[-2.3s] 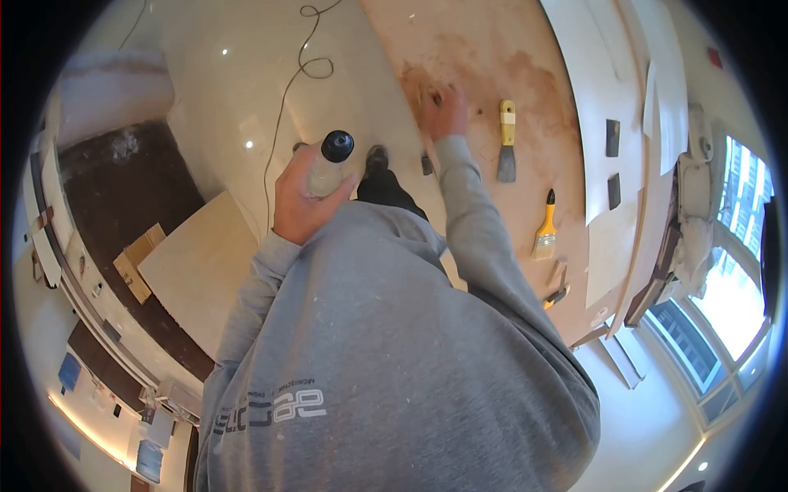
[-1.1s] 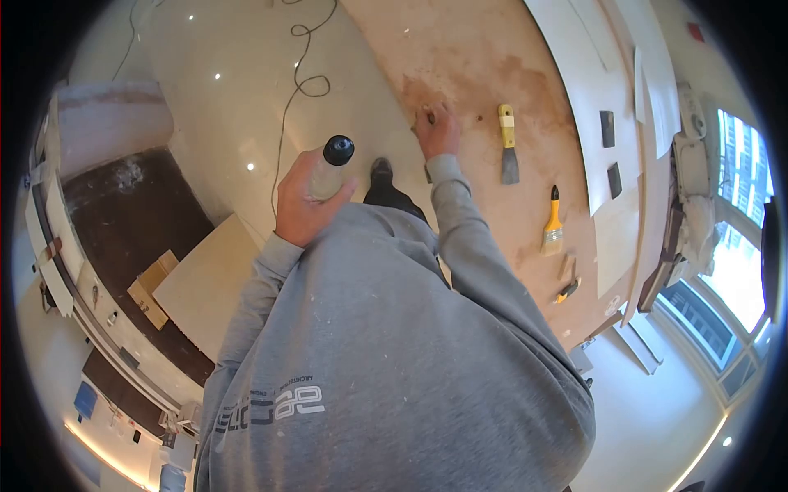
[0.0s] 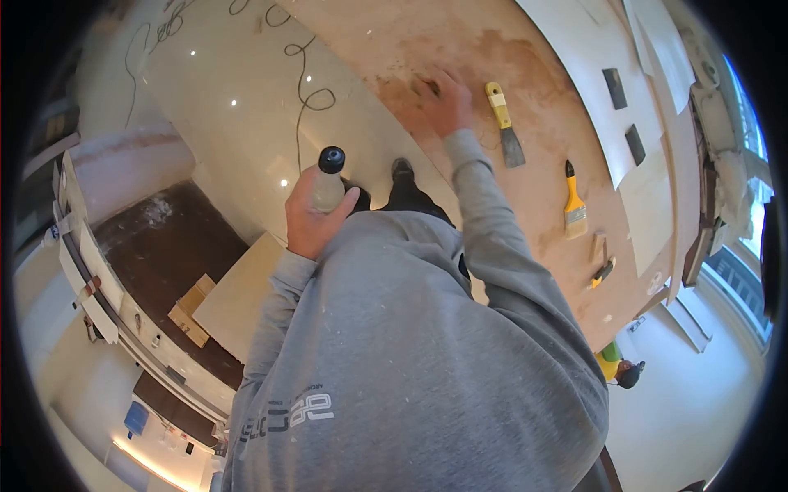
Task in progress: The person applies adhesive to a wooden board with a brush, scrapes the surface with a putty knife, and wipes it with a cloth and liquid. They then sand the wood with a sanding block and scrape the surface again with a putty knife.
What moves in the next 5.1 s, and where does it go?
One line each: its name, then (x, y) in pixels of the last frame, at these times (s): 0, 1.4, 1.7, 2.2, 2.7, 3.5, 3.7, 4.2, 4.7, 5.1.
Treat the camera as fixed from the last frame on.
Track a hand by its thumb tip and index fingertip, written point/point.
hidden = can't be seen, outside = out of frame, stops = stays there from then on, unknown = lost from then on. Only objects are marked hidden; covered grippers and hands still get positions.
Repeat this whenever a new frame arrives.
clear bottle with black cap: (327, 183) (330, 161) (314, 162) (304, 165) (281, 169) (271, 173) (277, 169) (313, 168) (325, 186) (325, 197)
yellowish-brown cloth: (426, 89) (406, 103) (406, 103) (411, 112) (411, 101) (400, 104) (401, 115) (367, 77) (388, 92) (405, 106)
left hand: (353, 193)/(335, 165) (354, 172)/(333, 151) (338, 173)/(318, 151) (319, 181)/(303, 154) (297, 182)/(280, 160) (284, 186)/(269, 162) (293, 180)/(277, 160) (339, 176)/(318, 156) (356, 181)/(330, 165) (359, 189)/(330, 174)
right hand: (418, 85)/(423, 81) (409, 121)/(403, 107) (411, 117)/(401, 103) (409, 126)/(403, 109) (408, 114)/(403, 100) (402, 116)/(391, 102) (403, 126)/(392, 112) (371, 89)/(358, 81) (373, 100)/(365, 85) (441, 56)/(447, 45)

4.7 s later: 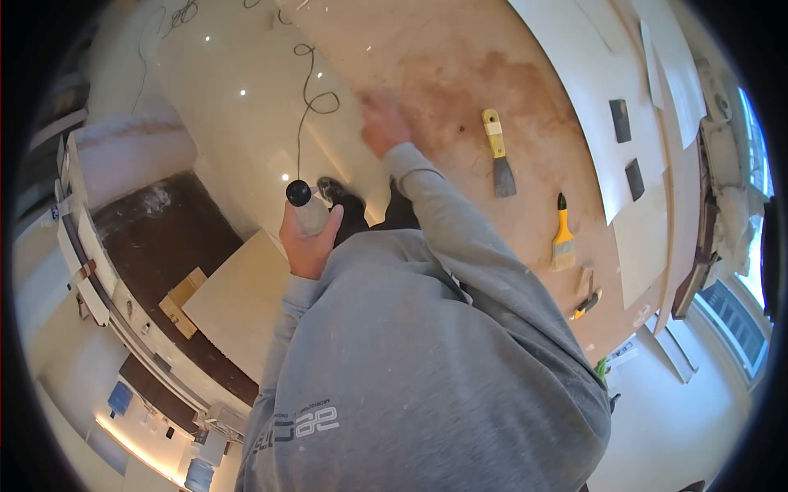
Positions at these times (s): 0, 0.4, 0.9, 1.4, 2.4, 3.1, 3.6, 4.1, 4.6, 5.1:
clear bottle with black cap: (308, 210) (307, 221) (297, 238) (311, 246) (189, 308) (175, 388) (175, 388) (176, 393) hidden hidden
yellowish-brown cloth: (382, 113) (397, 129) (417, 151) (311, 91) (289, 214) (188, 321) (153, 328) (173, 354) (173, 354) hidden
left hand: (338, 208)/(314, 190) (340, 217)/(313, 200) (328, 230)/(300, 218) (344, 238)/(315, 224) (191, 302)/(181, 301) (168, 381)/(170, 387) (168, 381)/(171, 389) (196, 349)/(193, 348) (149, 281)/(143, 272) (227, 206)/(229, 189)
right hand: (366, 120)/(360, 104) (440, 79)/(447, 67) (418, 167)/(405, 149) (318, 104)/(308, 93) (280, 194)/(284, 185) (181, 325)/(175, 318) (147, 336)/(141, 326) (180, 325)/(181, 321) (361, 177)/(368, 172) (486, 154)/(502, 147)

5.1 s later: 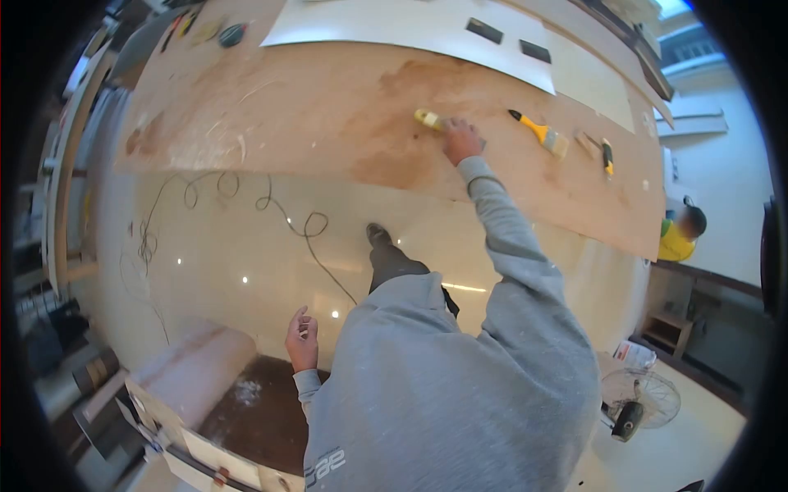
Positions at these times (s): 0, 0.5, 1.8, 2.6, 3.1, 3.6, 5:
yellow-handled paintbrush: (542, 133) (537, 126) (546, 242) (571, 184) (541, 104) (448, 92) (222, 162)
yellow-handled putty knife: (441, 124) (441, 124) (441, 124) (441, 124) (454, 118) (513, 140) (513, 140)
left hand: (313, 321)/(305, 309) (297, 272)/(293, 259) (279, 286)/(280, 281) (406, 143)/(412, 126) (443, 121)/(453, 106) (459, 171)/(458, 157) (290, 336)/(282, 322)
right hand: (443, 136)/(446, 122) (533, 127)/(539, 119) (546, 235)/(549, 232) (558, 175)/(560, 176) (534, 109)/(535, 106) (438, 98)/(440, 97) (226, 162)/(226, 157)

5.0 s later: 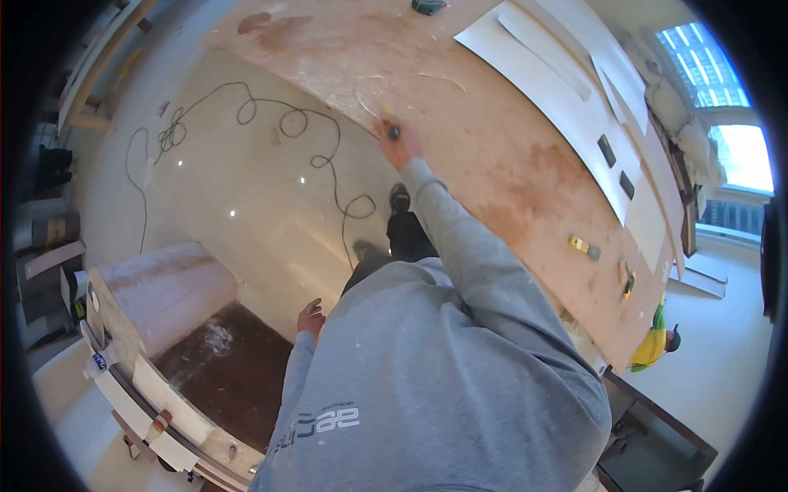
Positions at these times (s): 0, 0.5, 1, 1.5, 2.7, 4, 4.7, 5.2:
yellow-handled paintbrush: (388, 127) (347, 91) (406, 82) (437, 110) (264, 88) (392, 14) (390, 18) (232, 50)
left hand: (320, 315)/(316, 298) (311, 311)/(308, 305) (279, 289)/(275, 280) (257, 209)/(255, 204) (206, 202)/(207, 197) (213, 189)/(216, 183) (199, 226)/(201, 221) (190, 191)/(192, 187)
right hand: (389, 128)/(390, 123) (345, 97)/(349, 94) (393, 92)/(393, 86) (412, 116)/(414, 105) (258, 104)/(260, 96) (398, 17)/(398, 13) (382, 31)/(379, 23) (243, 60)/(237, 53)

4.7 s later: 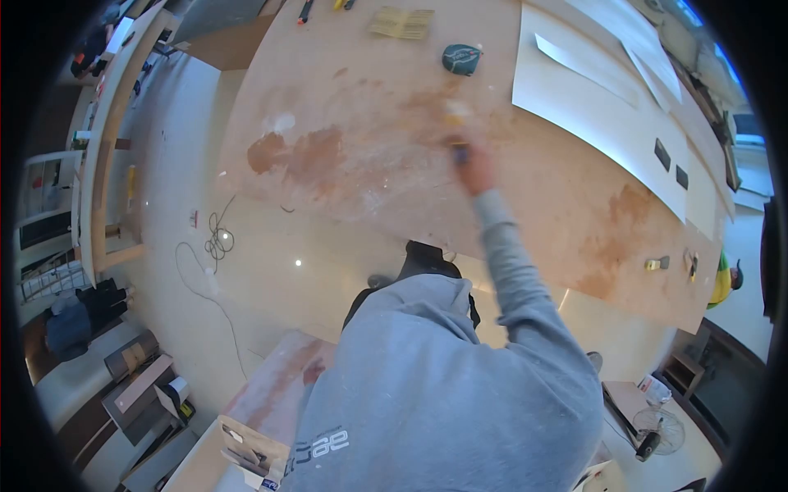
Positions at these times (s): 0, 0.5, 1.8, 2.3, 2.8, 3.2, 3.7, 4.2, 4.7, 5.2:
yellow-handled paintbrush: (457, 129) (283, 231) (320, 234) (318, 197) (506, 34) (493, 42) (499, 61) (510, 14) outside (329, 74)
dark green tape measure: (461, 59) (461, 59) (461, 59) (461, 59) (465, 57) (462, 100) (460, 131) stops
yellow-backed sandpaper sheet: (400, 23) (400, 23) (400, 23) (400, 23) (400, 23) (400, 23) (400, 23) (383, 24) (332, 50) (266, 76)
left hand: (325, 361)/(322, 352) (304, 341)/(300, 332) (290, 321)/(286, 307) (292, 231)/(283, 212) (456, 83)/(471, 54) (462, 113)/(471, 84) (425, 104)/(424, 78) (416, 48)/(401, 33) (385, 45)/(366, 23) (265, 85)/(257, 69)
right hand: (455, 151)/(447, 141) (304, 237)/(293, 233) (317, 247)/(322, 241) (329, 219)/(327, 211) (496, 40)/(500, 39) (477, 53)/(477, 51) (476, 74)/(477, 62) (500, 15)/(502, 17) outside (323, 92)/(320, 88)

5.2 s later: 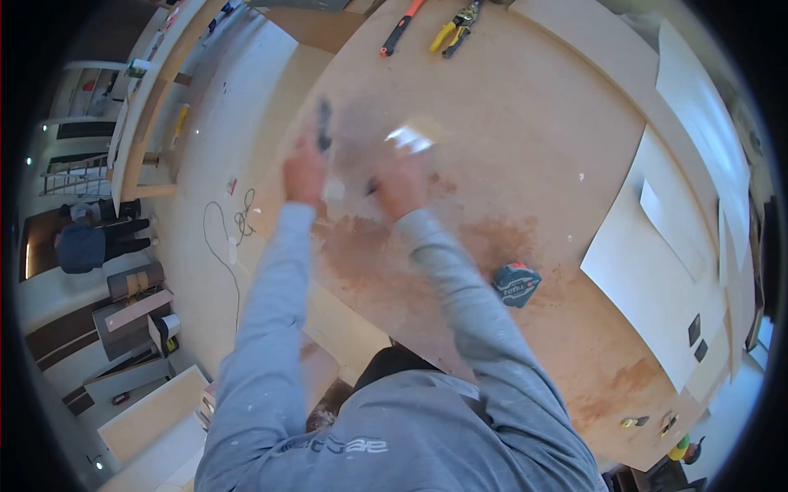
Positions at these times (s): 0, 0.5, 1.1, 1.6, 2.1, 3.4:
yellow-handled paintbrush: (398, 154) (516, 158) (387, 323) (218, 266) (502, 412) (301, 223)
yellow-backed sandpaper sheet: (323, 125) (284, 382) (295, 387) (305, 407) (302, 385) (272, 344)
left hand: (316, 150)/(310, 123) (274, 381)/(266, 374) (290, 391)/(287, 383) (303, 410)/(297, 403) (297, 384)/(295, 378) (269, 348)/(266, 341)
right hand: (384, 177)/(382, 170) (488, 160)/(489, 154) (380, 329)/(378, 324) (217, 274)/(220, 267) (507, 405)/(508, 400) (291, 238)/(295, 236)

